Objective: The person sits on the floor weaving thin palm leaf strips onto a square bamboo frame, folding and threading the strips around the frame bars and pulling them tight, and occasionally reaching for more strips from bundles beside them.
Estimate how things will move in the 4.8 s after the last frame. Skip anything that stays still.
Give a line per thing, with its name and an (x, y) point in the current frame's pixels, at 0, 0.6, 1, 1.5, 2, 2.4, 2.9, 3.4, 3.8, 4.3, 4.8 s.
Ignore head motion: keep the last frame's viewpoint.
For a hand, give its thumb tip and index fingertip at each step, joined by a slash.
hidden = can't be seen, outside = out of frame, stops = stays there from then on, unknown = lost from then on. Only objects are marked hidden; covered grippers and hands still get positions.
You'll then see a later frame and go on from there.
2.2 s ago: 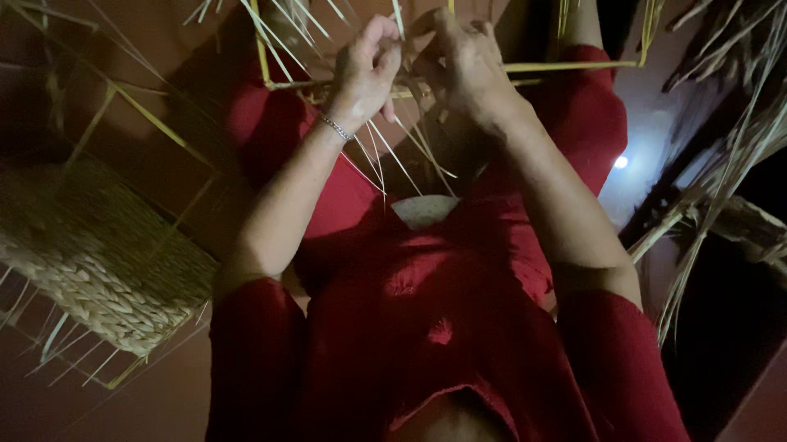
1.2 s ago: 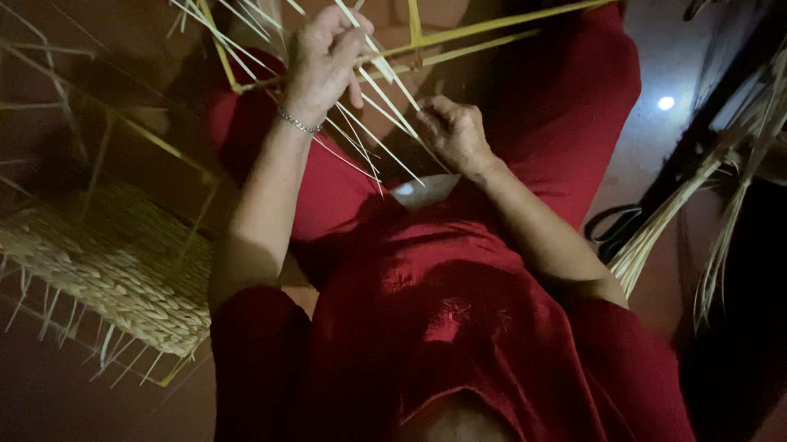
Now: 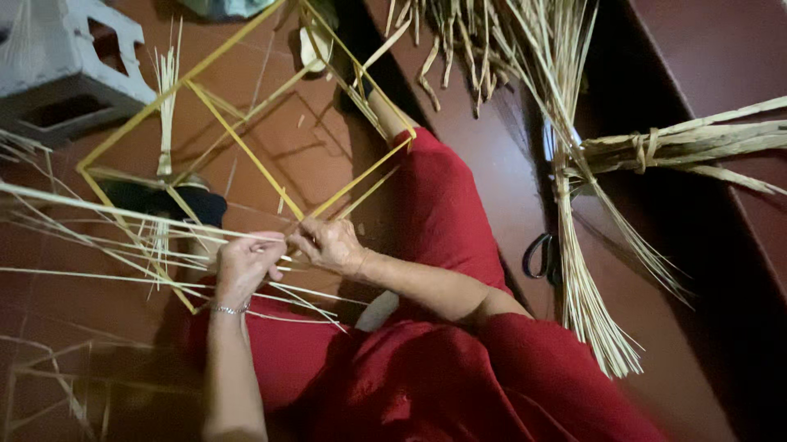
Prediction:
left hand: (285, 242)/(285, 236) (282, 242)/(280, 237) (278, 247)/(278, 242) (280, 254)/(282, 252) stops
right hand: (289, 238)/(300, 234) (413, 186)/(414, 186) (461, 109)/(457, 111) outside outside outside (415, 6)/outside outside outside (436, 16)/(441, 15) (444, 2)/(447, 7)

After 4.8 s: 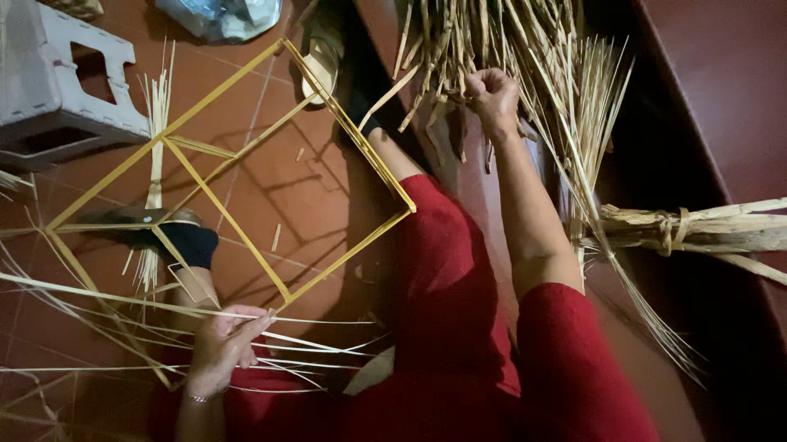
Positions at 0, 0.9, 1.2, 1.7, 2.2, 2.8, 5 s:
yellow box frame with pale strips attached: (231, 203) (229, 203) (242, 225) (282, 242) (284, 240) (285, 237) (284, 231)
long tan dried leaf strip: (475, 49) (449, 200) (458, 256) (421, 250) (409, 250) (406, 252) hidden
left hand: (265, 320)/(266, 317) (270, 316)/(268, 311) (273, 308)/(278, 312) (286, 293)/(286, 293) (285, 289)/(287, 289) (285, 290)/(285, 287) (293, 286)/(293, 290)
right hand: (459, 59)/(461, 64) (496, 340)/(499, 340) (444, 349)/(435, 335) (328, 311)/(328, 317) (299, 300)/(294, 306) (292, 298)/(284, 306) unknown

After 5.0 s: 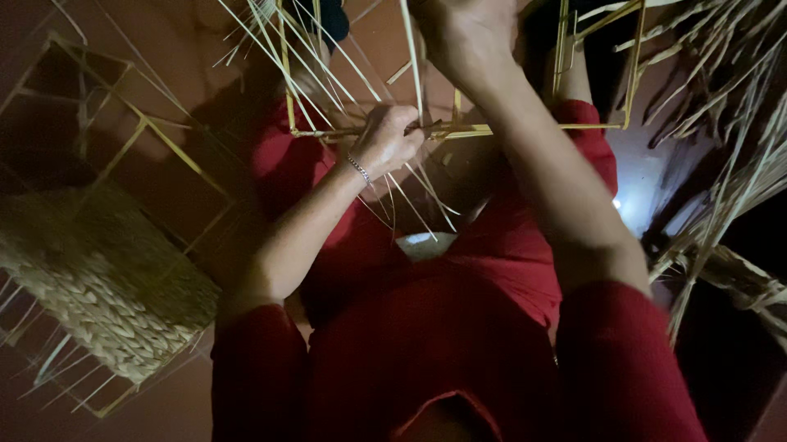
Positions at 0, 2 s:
left hand: (423, 131)/(419, 134) (424, 130)/(429, 120)

